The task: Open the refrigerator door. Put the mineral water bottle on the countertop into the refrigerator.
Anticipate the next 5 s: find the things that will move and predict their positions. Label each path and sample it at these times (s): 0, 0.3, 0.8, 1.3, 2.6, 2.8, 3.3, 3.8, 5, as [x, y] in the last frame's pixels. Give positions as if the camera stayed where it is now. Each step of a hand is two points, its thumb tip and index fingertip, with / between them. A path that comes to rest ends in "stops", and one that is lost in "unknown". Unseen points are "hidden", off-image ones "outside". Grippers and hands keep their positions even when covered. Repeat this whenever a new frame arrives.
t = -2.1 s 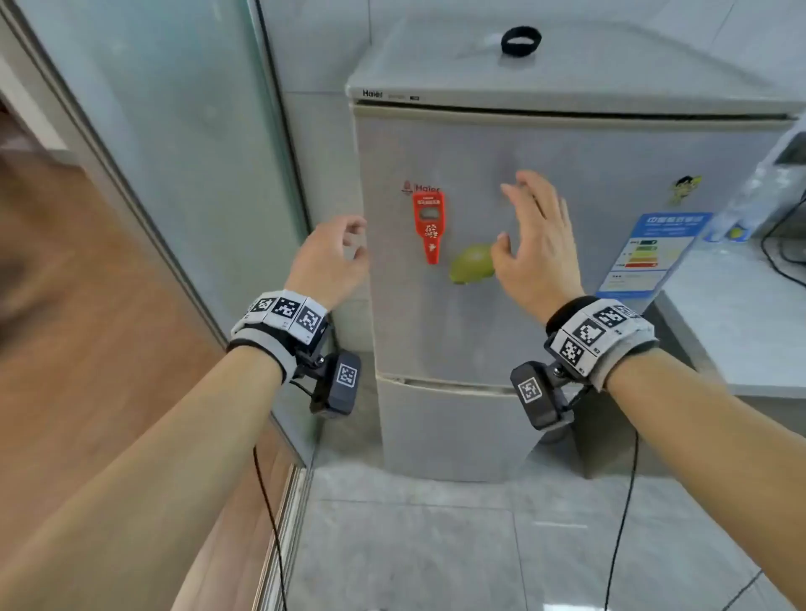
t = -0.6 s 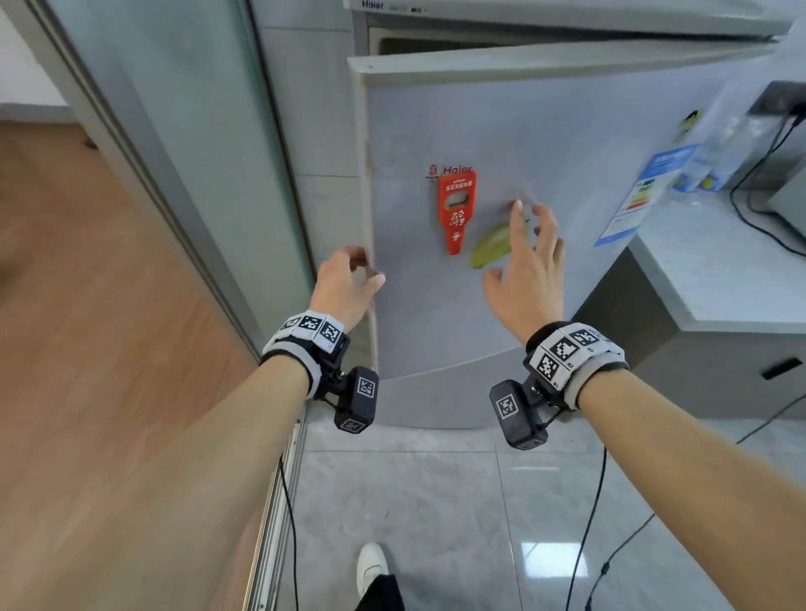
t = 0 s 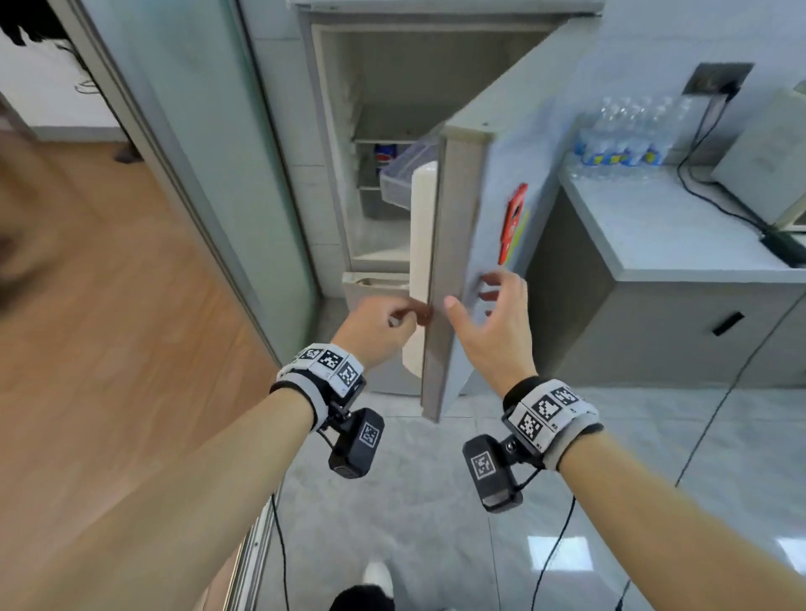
grey upper refrigerator door: [491, 214] [545, 237] [602, 243] [608, 235] [515, 295] stops
left hand: [410, 316]/[430, 315] [489, 338]/[504, 348] [565, 358]/[585, 367] [683, 364]/[705, 363] outside outside outside outside [654, 143]/[649, 139]
right hand: [450, 299]/[481, 276] [533, 326]/[576, 301] [679, 339]/[695, 332] [797, 326]/[799, 329] outside outside outside outside [683, 122]/[686, 116]

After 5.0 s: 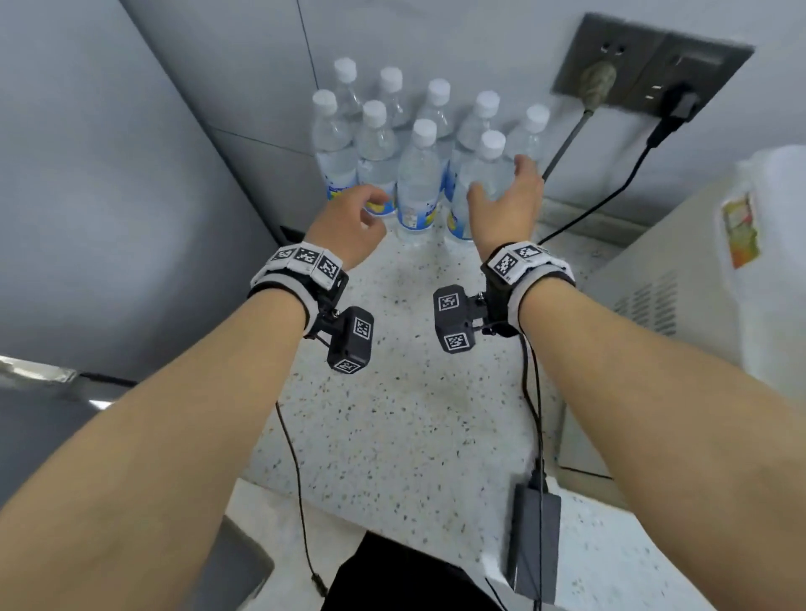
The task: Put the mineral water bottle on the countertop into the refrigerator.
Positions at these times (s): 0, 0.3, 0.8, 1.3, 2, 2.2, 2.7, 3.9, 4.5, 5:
clear water bottle with blue label: [474, 191] [461, 200] [480, 240] [511, 266] [449, 524] outside outside outside outside outside
clear water bottle with blue label: [419, 183] [419, 183] [427, 181] [438, 220] [314, 549] outside outside outside outside outside
left hand: [375, 221]/[386, 202] [373, 198]/[381, 174] [443, 162]/[431, 127] [468, 185]/[454, 198] [332, 540]/[338, 555] outside outside outside outside outside
right hand: [476, 183]/[511, 162] [444, 178]/[464, 166] [474, 203]/[481, 210] [505, 219]/[512, 237] [408, 523]/[407, 502] outside outside outside outside outside

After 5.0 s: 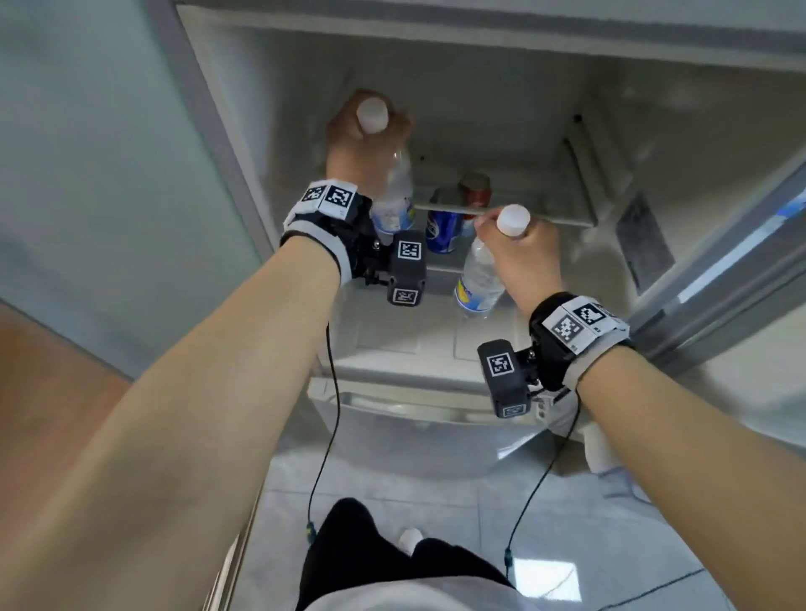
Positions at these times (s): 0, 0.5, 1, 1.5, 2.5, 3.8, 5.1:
clear water bottle with blue label: [486, 267] [500, 240] [518, 238] [541, 183] [471, 137] [422, 90] [419, 116]
clear water bottle with blue label: [388, 180] [408, 135] [437, 126] [438, 124] [399, 121] [379, 91] [376, 111]
left hand: [409, 111]/[395, 123] [427, 53]/[419, 71] [476, 45]/[450, 57] [450, 160]/[422, 134] [423, 158]/[394, 134] [385, 139]/[361, 119] [406, 200]/[421, 191]
right hand: [480, 220]/[480, 227] [496, 192]/[495, 201] [516, 192]/[517, 205] [573, 119]/[565, 128] [447, 117]/[488, 86] [410, 136]/[431, 107] [472, 185]/[458, 178]

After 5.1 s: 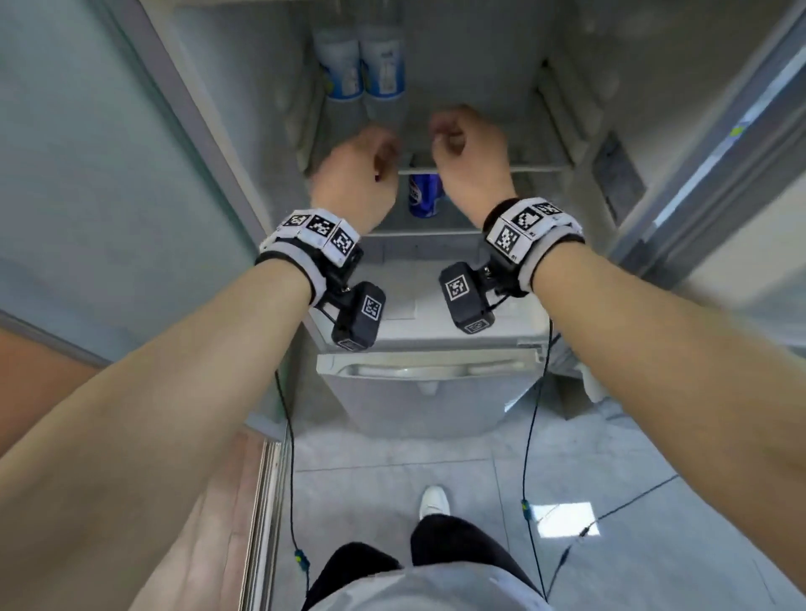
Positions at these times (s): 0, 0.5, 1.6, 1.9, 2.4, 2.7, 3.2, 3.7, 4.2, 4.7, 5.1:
clear water bottle with blue label: hidden hidden hidden hidden [709, 119] [709, 119] [709, 119] [709, 119] [699, 116] [752, 124] [791, 112]
left hand: [384, 161]/[398, 152] [589, 348]/[620, 347] outside outside outside outside outside [723, 164]/[714, 155] [675, 171]/[661, 164] [695, 140]/[655, 138] [699, 145]/[679, 145]
right hand: [446, 140]/[433, 135] [699, 374]/[677, 355] outside outside outside outside outside [780, 110]/[768, 101] [702, 136]/[701, 125] [751, 143]/[741, 130] [787, 126]/[780, 118]

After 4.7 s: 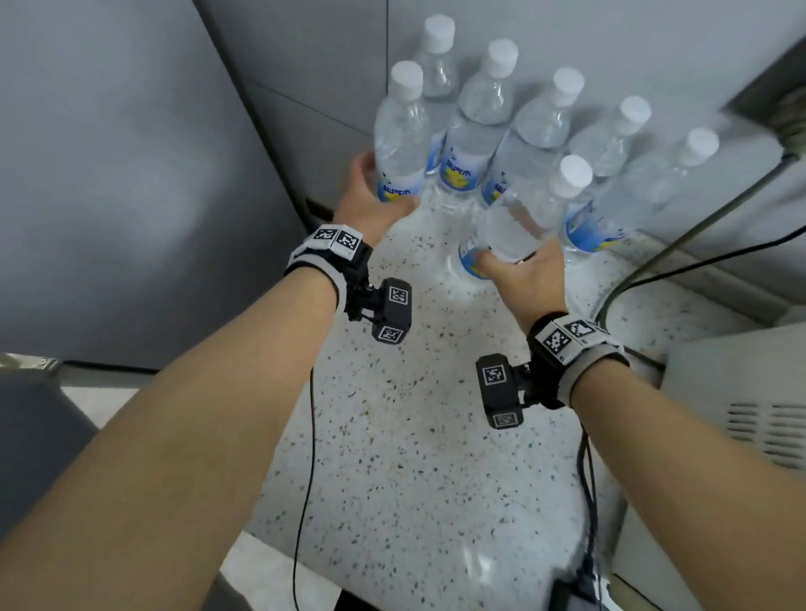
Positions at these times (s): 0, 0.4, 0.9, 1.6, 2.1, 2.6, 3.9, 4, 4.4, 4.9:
clear water bottle with blue label: [519, 220] [560, 236] [582, 381] outside outside outside outside outside outside outside
clear water bottle with blue label: [401, 141] [398, 165] [426, 345] outside hidden hidden outside outside outside outside
left hand: [416, 197]/[376, 161] [417, 209]/[406, 192] [449, 378]/[429, 360] outside outside outside outside outside outside outside
right hand: [476, 252]/[501, 221] [513, 256]/[541, 237] [538, 406]/[567, 363] outside outside outside outside outside outside outside

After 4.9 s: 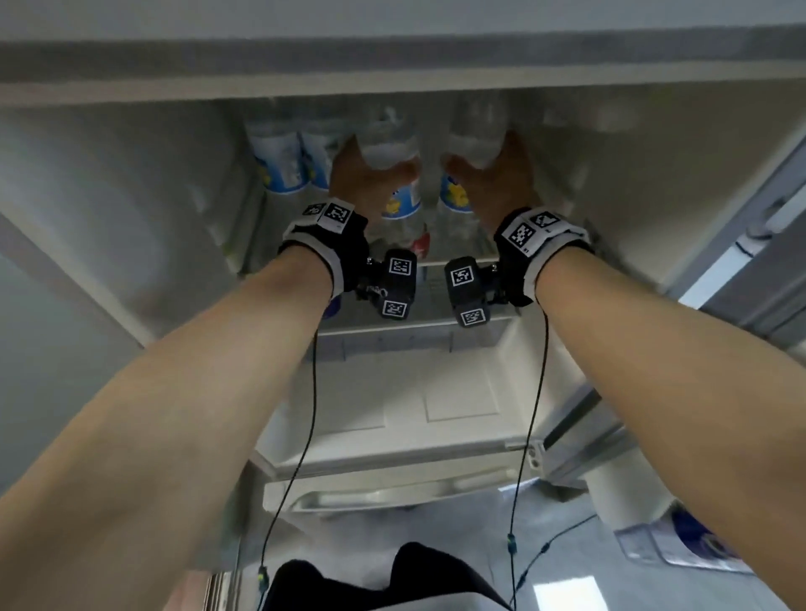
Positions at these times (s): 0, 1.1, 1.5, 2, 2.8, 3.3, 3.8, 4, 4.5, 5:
clear water bottle with blue label: [471, 170] [436, 149] [432, 149] [431, 156] [401, 197] hidden hidden hidden hidden hidden
clear water bottle with blue label: [393, 174] [390, 151] [389, 150] [385, 156] [355, 196] hidden hidden hidden hidden hidden
left hand: [420, 166]/[405, 147] [392, 186]/[377, 176] [380, 193]/[372, 156] [377, 223]/[369, 175] [367, 335]/[395, 320] [640, 592]/[685, 602] outside outside outside outside
right hand: [439, 147]/[471, 136] [412, 163]/[443, 133] [413, 161]/[440, 145] [429, 174]/[452, 158] [465, 330]/[455, 315] outside outside outside outside outside

